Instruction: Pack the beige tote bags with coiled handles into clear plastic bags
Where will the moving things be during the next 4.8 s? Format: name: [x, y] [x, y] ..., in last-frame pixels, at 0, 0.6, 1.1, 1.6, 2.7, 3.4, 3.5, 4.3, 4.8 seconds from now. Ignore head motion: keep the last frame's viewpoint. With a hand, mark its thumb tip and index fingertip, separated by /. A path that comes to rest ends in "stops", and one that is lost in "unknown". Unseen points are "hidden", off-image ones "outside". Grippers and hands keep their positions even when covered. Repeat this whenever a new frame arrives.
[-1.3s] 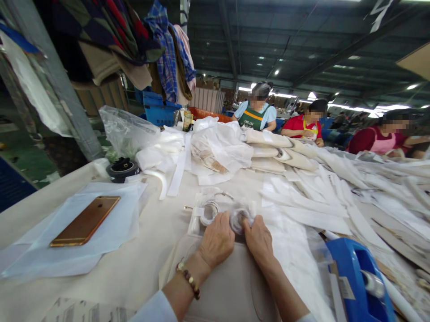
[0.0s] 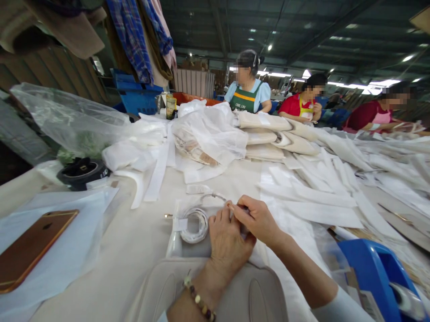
beige tote bag with coiled handles: [214, 284] [213, 288] [211, 287] [208, 300] [205, 271] [204, 284] [204, 284] [225, 286] [213, 271]
clear plastic wrapping strip: [208, 206] [213, 209] [209, 206] [214, 213] [219, 212] [212, 218] [215, 216] [218, 211] [205, 208]
left hand: [247, 227]/[238, 206] [248, 233]/[245, 220] [247, 227]/[240, 206] [201, 211]/[195, 199] unknown
right hand: [231, 205]/[241, 216] [246, 192]/[255, 206] [250, 201]/[249, 203] [237, 237]/[230, 230] [167, 209]/[176, 210] [172, 203]/[177, 210] [161, 203]/[173, 203] outside/[190, 285] unknown

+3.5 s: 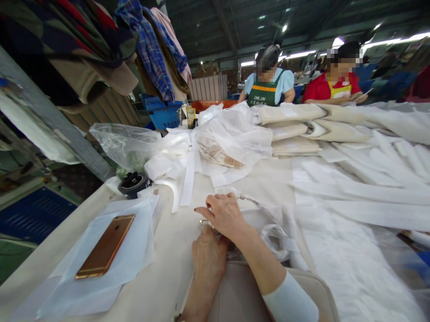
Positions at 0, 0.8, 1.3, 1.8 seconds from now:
beige tote bag with coiled handles: [245, 286] [267, 292] [252, 275] [247, 294]
clear plastic wrapping strip: [247, 219] [249, 214] [235, 211] [241, 216]
left hand: [218, 236]/[214, 233] [253, 210]/[249, 208] [249, 206]/[248, 210] [256, 211]/[248, 210]
right hand: [196, 207]/[206, 207] outside/[231, 286] unknown

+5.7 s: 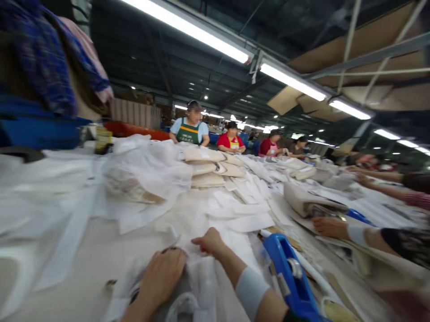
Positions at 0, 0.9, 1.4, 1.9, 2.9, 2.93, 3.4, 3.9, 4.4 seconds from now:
beige tote bag with coiled handles: [178, 309] outside outside outside outside outside outside outside outside
clear plastic wrapping strip: [181, 264] [187, 258] [174, 267] [165, 267] outside outside outside outside outside
left hand: [172, 262]/[181, 267] [175, 253]/[180, 257] [171, 249]/[168, 229] [152, 245]/[158, 229] [135, 236]/[151, 230] [136, 236]/[151, 230] unknown
right hand: [193, 243]/[198, 240] [186, 249]/[184, 241] [182, 260]/[180, 249] [162, 252]/[171, 252] outside outside unknown

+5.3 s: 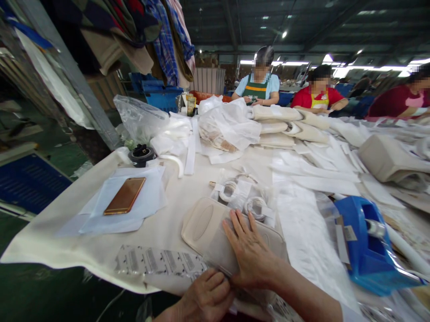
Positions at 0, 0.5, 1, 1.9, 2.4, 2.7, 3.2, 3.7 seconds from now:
beige tote bag with coiled handles: [232, 234] [239, 240] [242, 242] [244, 241] [245, 245] [245, 248] [249, 247] [249, 247]
clear plastic wrapping strip: [225, 237] [234, 244] [234, 246] [232, 243] [236, 237] [236, 235] [242, 238] [241, 246]
left hand: [230, 296]/[236, 294] [237, 304]/[234, 313] [244, 306]/[245, 304] [219, 244]/[234, 228] [225, 227]/[238, 218] [234, 234]/[239, 219] [228, 234]/[244, 223] [233, 230]/[243, 221]
right hand: [231, 276]/[224, 224] [259, 287]/[234, 229] [264, 287]/[236, 231] [256, 285]/[236, 231] [256, 241]/[238, 217] [245, 236]/[238, 225] [253, 245]/[244, 244] [252, 259]/[237, 251]

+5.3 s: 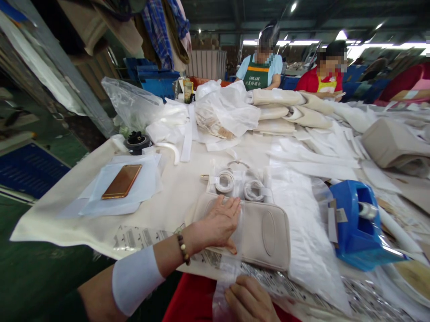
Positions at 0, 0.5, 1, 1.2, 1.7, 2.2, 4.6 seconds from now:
clear plastic wrapping strip: [230, 264] [229, 271] [230, 274] [239, 252] [236, 223] [237, 219] [237, 223]
left hand: [238, 253]/[240, 207] [238, 250]/[241, 208] [238, 251]/[240, 208] [235, 247]/[241, 210] [231, 246]/[236, 230] [233, 238]/[241, 229] [233, 239]/[239, 228]
right hand: [234, 300]/[224, 299] [235, 308]/[224, 306] outside/[229, 307] [256, 260]/[240, 260] [239, 213]/[241, 224] [241, 213]/[241, 224] [278, 243]/[277, 258]

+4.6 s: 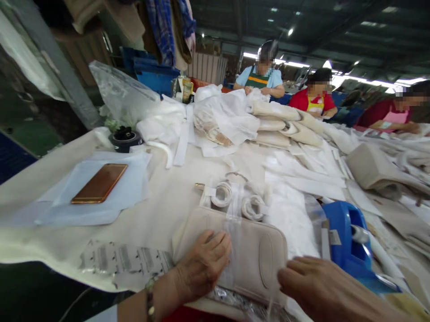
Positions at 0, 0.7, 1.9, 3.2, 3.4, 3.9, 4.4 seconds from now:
left hand: [228, 260]/[235, 248] [230, 262]/[233, 251] [228, 262]/[234, 252] [233, 268]/[236, 251] [234, 271]/[235, 253] [234, 269]/[234, 255] [234, 270]/[232, 257]
right hand: [282, 273]/[280, 291] [236, 219]/[236, 212] [386, 255]/[371, 261] [273, 273]/[270, 286] [244, 235]/[242, 243] [232, 220]/[236, 221] [239, 217]/[232, 217]

